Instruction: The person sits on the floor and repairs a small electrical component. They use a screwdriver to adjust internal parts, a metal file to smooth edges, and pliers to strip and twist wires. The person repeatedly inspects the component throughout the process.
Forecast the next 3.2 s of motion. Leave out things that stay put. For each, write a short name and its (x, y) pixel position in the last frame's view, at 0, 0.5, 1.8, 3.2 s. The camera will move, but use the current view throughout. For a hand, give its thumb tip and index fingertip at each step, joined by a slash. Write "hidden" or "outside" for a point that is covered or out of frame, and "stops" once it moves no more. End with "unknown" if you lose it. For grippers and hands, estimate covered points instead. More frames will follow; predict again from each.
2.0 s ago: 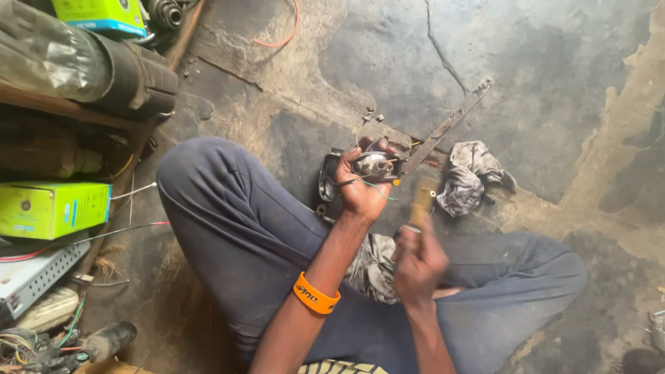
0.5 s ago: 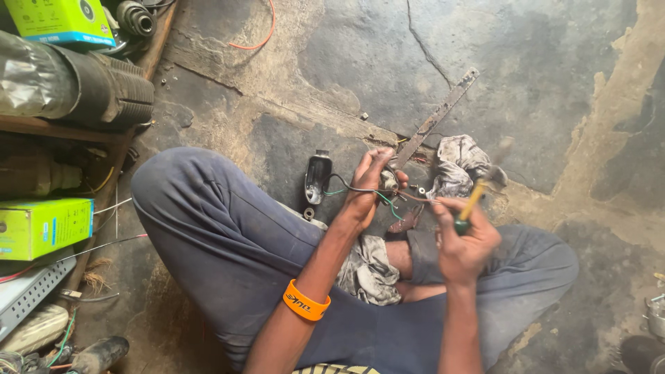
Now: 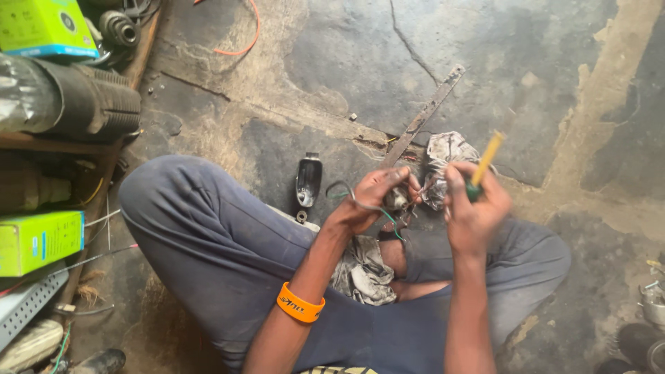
small metal lamp component with wires: (397, 196) (391, 189) (373, 176) (368, 172)
green-handled screwdriver with yellow shaft: (482, 169) (429, 135) (402, 204) (420, 217)
left hand: (402, 170)/(414, 188) (393, 171)/(394, 171) (360, 155)/(365, 155) (342, 147)/(360, 155)
right hand: (452, 170)/(451, 168) (412, 155)/(431, 135) (396, 235)/(412, 204) (401, 240)/(421, 210)

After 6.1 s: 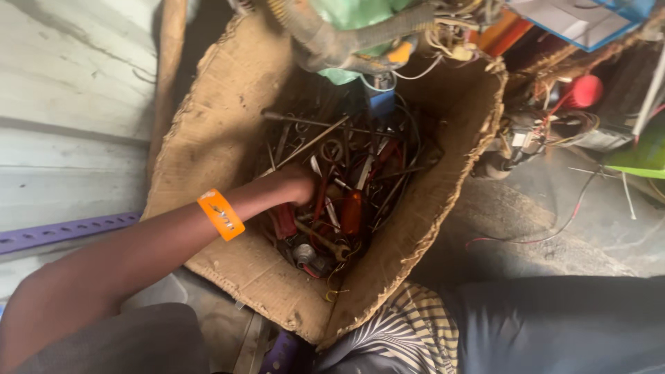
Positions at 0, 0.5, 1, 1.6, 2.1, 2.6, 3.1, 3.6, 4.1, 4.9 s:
red-handled needle-nose pliers: hidden hidden hidden hidden (415, 184) (450, 295) outside outside outside outside
left hand: (303, 197)/(306, 191) (286, 239)/(292, 228) (262, 227)/(270, 213) (381, 207)/(393, 191) (402, 182)/(420, 161) (377, 179)/(384, 172) outside outside outside outside

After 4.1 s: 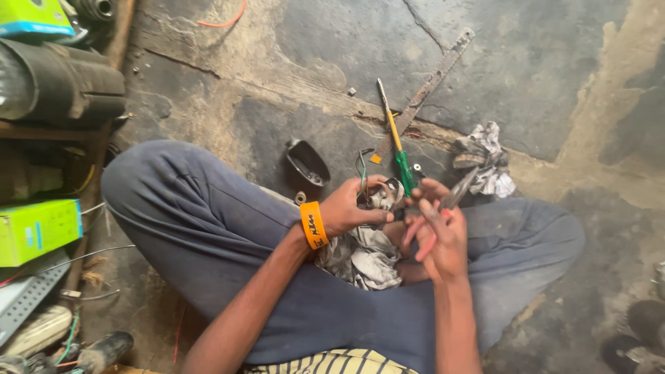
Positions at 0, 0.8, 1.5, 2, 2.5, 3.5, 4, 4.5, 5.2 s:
small metal lamp component with wires: (382, 194) (391, 198) (352, 159) (365, 156) (384, 179) (384, 187) (382, 198) (380, 199) (376, 205)
red-handled needle-nose pliers: (442, 213) (414, 204) (447, 208) (481, 206) (423, 205) (428, 231) (398, 248) (389, 245) (389, 253)
short brown wire: hidden (417, 150) (391, 194) (412, 164) (435, 128) stops
left hand: (390, 220)/(396, 197) (385, 208)/(400, 183) (340, 160)/(355, 147) (356, 156)/(358, 143) (366, 221)/(350, 206) (393, 166)/(407, 173) (397, 182)/(410, 196) (387, 183)/(400, 190) (393, 191)/(407, 203)
right hand: (420, 206)/(418, 187) (396, 207)/(395, 201) (427, 201)/(426, 198) (473, 176)/(457, 163) (402, 197)/(404, 177) (424, 265)/(406, 233) (404, 269)/(381, 245) (391, 262)/(368, 252) (391, 266)/(367, 265)

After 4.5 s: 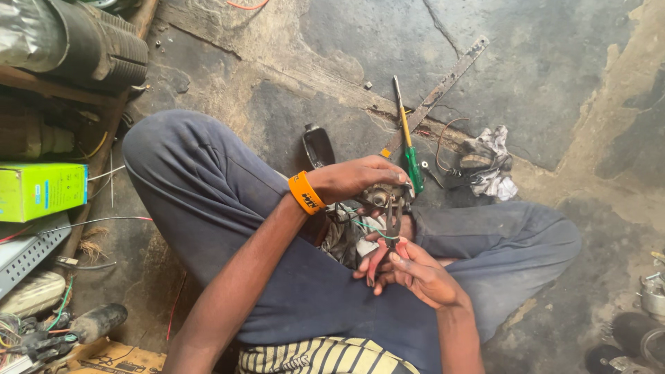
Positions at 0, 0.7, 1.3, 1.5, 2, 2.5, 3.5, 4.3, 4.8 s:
small metal lamp component with wires: (386, 194) (383, 198) (385, 203) (388, 202) (405, 195) (419, 192) (389, 169) (395, 192) (385, 210)
red-handled needle-nose pliers: (391, 239) (390, 247) (395, 248) (396, 248) (397, 253) (405, 262) (428, 219) (439, 173) (460, 227)
left hand: (394, 179)/(405, 187) (401, 185)/(412, 199) (408, 188)/(413, 206) (410, 186)/(414, 200) (420, 174)/(433, 184) (428, 186)/(438, 189) (400, 142)/(411, 146) (384, 199)/(395, 173) (389, 183)/(402, 182)
right hand: (391, 255)/(369, 246) (392, 260)/(367, 257) (394, 262)/(369, 254) (398, 260)/(373, 256) (397, 265)/(374, 247) (414, 271)/(379, 253) (422, 235)/(405, 223) (415, 186)/(415, 173) (444, 228)/(436, 215)

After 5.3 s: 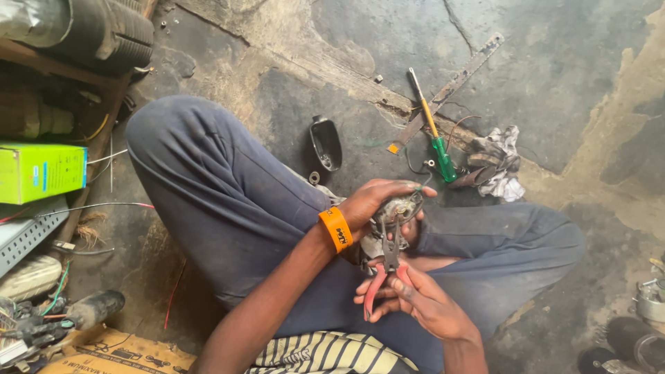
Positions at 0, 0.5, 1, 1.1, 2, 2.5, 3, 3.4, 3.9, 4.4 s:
small metal lamp component with wires: (399, 209) (398, 215) (403, 221) (405, 223) (404, 227) (404, 228) (404, 229) (403, 231) (405, 200) (410, 201)
red-handled needle-nose pliers: (390, 266) (389, 266) (381, 274) (381, 274) (376, 280) (374, 280) (372, 279) (372, 284) (380, 258) (381, 260)
left hand: (410, 186)/(432, 193) (410, 189)/(431, 199) (418, 198)/(436, 210) (421, 201)/(437, 215) (420, 206)/(430, 222) (419, 211)/(426, 227) (421, 212)/(426, 230) (418, 210)/(423, 226) (423, 178)/(425, 193) (426, 187)/(429, 193)
right hand: (397, 280)/(373, 269) (394, 279)/(368, 264) (385, 282)/(358, 286) (389, 278)/(362, 293) (376, 288)/(352, 292) (375, 285)/(346, 292) (375, 285)/(351, 300) (377, 284)/(353, 300) (386, 259)/(354, 264) (387, 259)/(357, 262)

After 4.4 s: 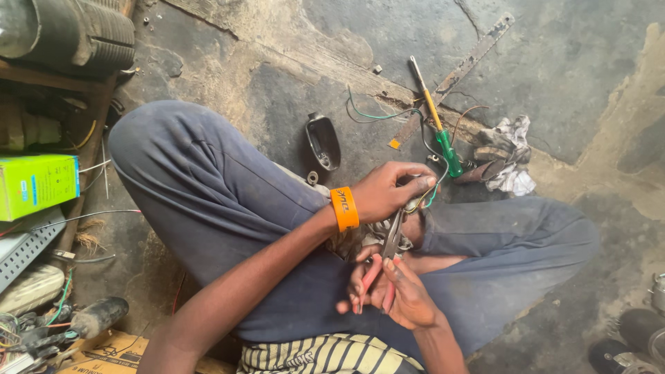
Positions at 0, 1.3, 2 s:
small metal lamp component with wires: (414, 197) (387, 138) (317, 126)
red-handled needle-nose pliers: (384, 260) (514, 131) (510, 123)
left hand: (430, 183)/(433, 188) (394, 107)/(415, 117) (369, 118)/(373, 83)
right hand: (391, 259)/(360, 261) (503, 139)/(521, 124) (464, 139)/(465, 133)

